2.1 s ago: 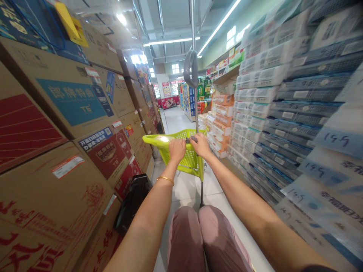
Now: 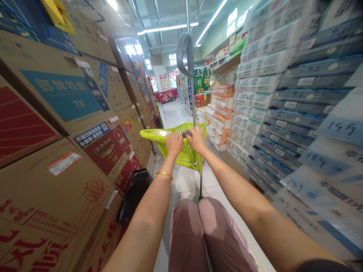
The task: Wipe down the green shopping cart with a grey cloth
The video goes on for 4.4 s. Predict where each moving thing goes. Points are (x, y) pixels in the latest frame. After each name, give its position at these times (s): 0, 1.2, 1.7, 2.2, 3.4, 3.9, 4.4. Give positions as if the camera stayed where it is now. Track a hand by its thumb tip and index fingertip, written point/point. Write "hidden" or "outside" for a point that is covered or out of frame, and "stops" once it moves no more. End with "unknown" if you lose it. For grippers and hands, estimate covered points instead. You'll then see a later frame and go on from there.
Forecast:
lime green shopping cart: (185, 151) (184, 151) (184, 151) (186, 150) (199, 147) (204, 147) (206, 147)
grey cloth: (187, 134) (190, 133) (190, 133) (184, 135) (186, 139) (186, 144) (179, 139)
left hand: (179, 134)/(180, 140) (179, 134)/(180, 141) (179, 134)/(179, 142) (174, 135)/(173, 143) (181, 136)/(177, 143) stops
right hand: (187, 133)/(186, 136) (190, 132)/(189, 135) (190, 131)/(191, 137) (184, 134)/(183, 138) (189, 143)/(182, 138) (190, 149)/(183, 145) (180, 144)/(176, 140)

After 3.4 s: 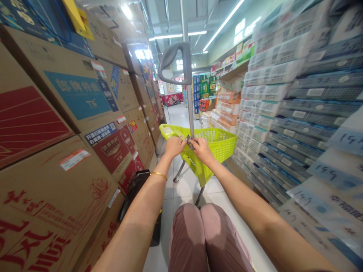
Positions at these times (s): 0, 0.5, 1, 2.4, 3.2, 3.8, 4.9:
lime green shopping cart: (204, 151) (208, 152) (211, 152) (212, 150) (212, 152) (211, 153) (210, 155)
grey cloth: (191, 142) (191, 147) (184, 142) (184, 153) (185, 141) (184, 139) (190, 146)
right hand: (194, 147)/(188, 141) (195, 152)/(188, 148) (185, 147)/(182, 142) (182, 154)/(179, 154) (187, 144)/(185, 140) (187, 144)/(185, 139) (201, 138)/(205, 134)

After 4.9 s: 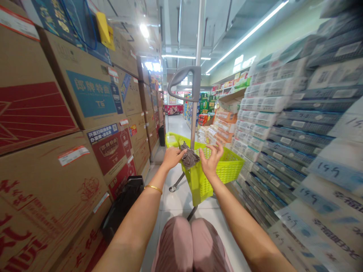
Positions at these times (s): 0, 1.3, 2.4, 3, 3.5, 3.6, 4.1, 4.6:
lime green shopping cart: (207, 168) (206, 166) (201, 169) (201, 172) (200, 170) (200, 171) (201, 167) (200, 167)
grey cloth: (189, 156) (192, 159) (184, 110) (184, 142) (182, 114) (182, 122) (184, 137) (183, 115)
left hand: (186, 150)/(179, 159) (178, 151)/(174, 159) (182, 151)/(180, 155) (179, 152)/(181, 153) (180, 138)/(183, 136) (179, 139)/(182, 141) (177, 149)/(181, 151) (182, 145)/(184, 142)
right hand: (201, 150)/(205, 146) (196, 166)/(192, 161) (181, 107)/(183, 107) (180, 140)/(184, 144) (178, 108)/(182, 109) (178, 116)/(182, 118) (181, 137)/(184, 139) (180, 108)/(184, 111)

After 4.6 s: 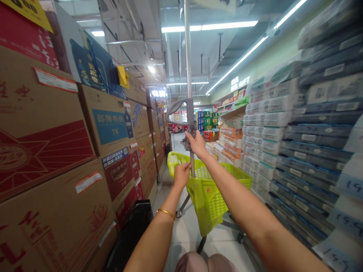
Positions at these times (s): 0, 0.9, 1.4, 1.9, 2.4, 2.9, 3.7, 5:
lime green shopping cart: (211, 189) (217, 187) (216, 186) (216, 184) (213, 185) (211, 187) (203, 183) (207, 182)
grey cloth: (189, 137) (193, 169) (193, 174) (200, 176) (198, 180) (195, 183) (183, 185) (185, 195)
left hand: (190, 165)/(192, 163) (186, 173)/(190, 169) (189, 176)/(190, 173) (191, 174)/(188, 173) (184, 173)/(181, 174) (181, 183)/(168, 180) (181, 188)/(185, 188) (182, 182)/(184, 182)
right hand: (186, 131)/(190, 133) (190, 167)/(191, 170) (193, 174)/(191, 172) (199, 178)/(197, 177) (197, 181)/(196, 176) (195, 183)/(193, 177) (186, 187)/(181, 183) (187, 195)/(183, 191)

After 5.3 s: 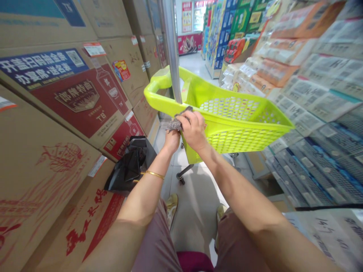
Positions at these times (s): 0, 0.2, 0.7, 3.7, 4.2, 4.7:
grey cloth: (177, 122) (176, 134) (162, 112) (176, 135) (171, 118) (177, 142)
right hand: (180, 123)/(175, 117) (180, 136)/(176, 131) (169, 116)/(163, 113) (178, 141)/(176, 138) (173, 124)/(170, 118) (179, 145)/(176, 144)

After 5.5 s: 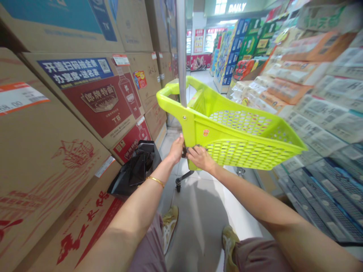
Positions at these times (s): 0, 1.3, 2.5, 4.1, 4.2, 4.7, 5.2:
grey cloth: (187, 152) (189, 145) (192, 155) (190, 154) (191, 148) (192, 154) (191, 145)
left hand: (183, 133)/(188, 139) (186, 144)/(190, 144) (189, 142)/(195, 147) (187, 141)/(192, 147) (186, 143)/(191, 146) (189, 148)/(192, 151) (188, 147)/(192, 148)
right hand: (190, 156)/(187, 155) (192, 150)/(188, 147) (194, 158)/(192, 157) (193, 157)/(191, 156) (193, 151)/(190, 149) (193, 159)/(191, 158) (192, 149)/(190, 146)

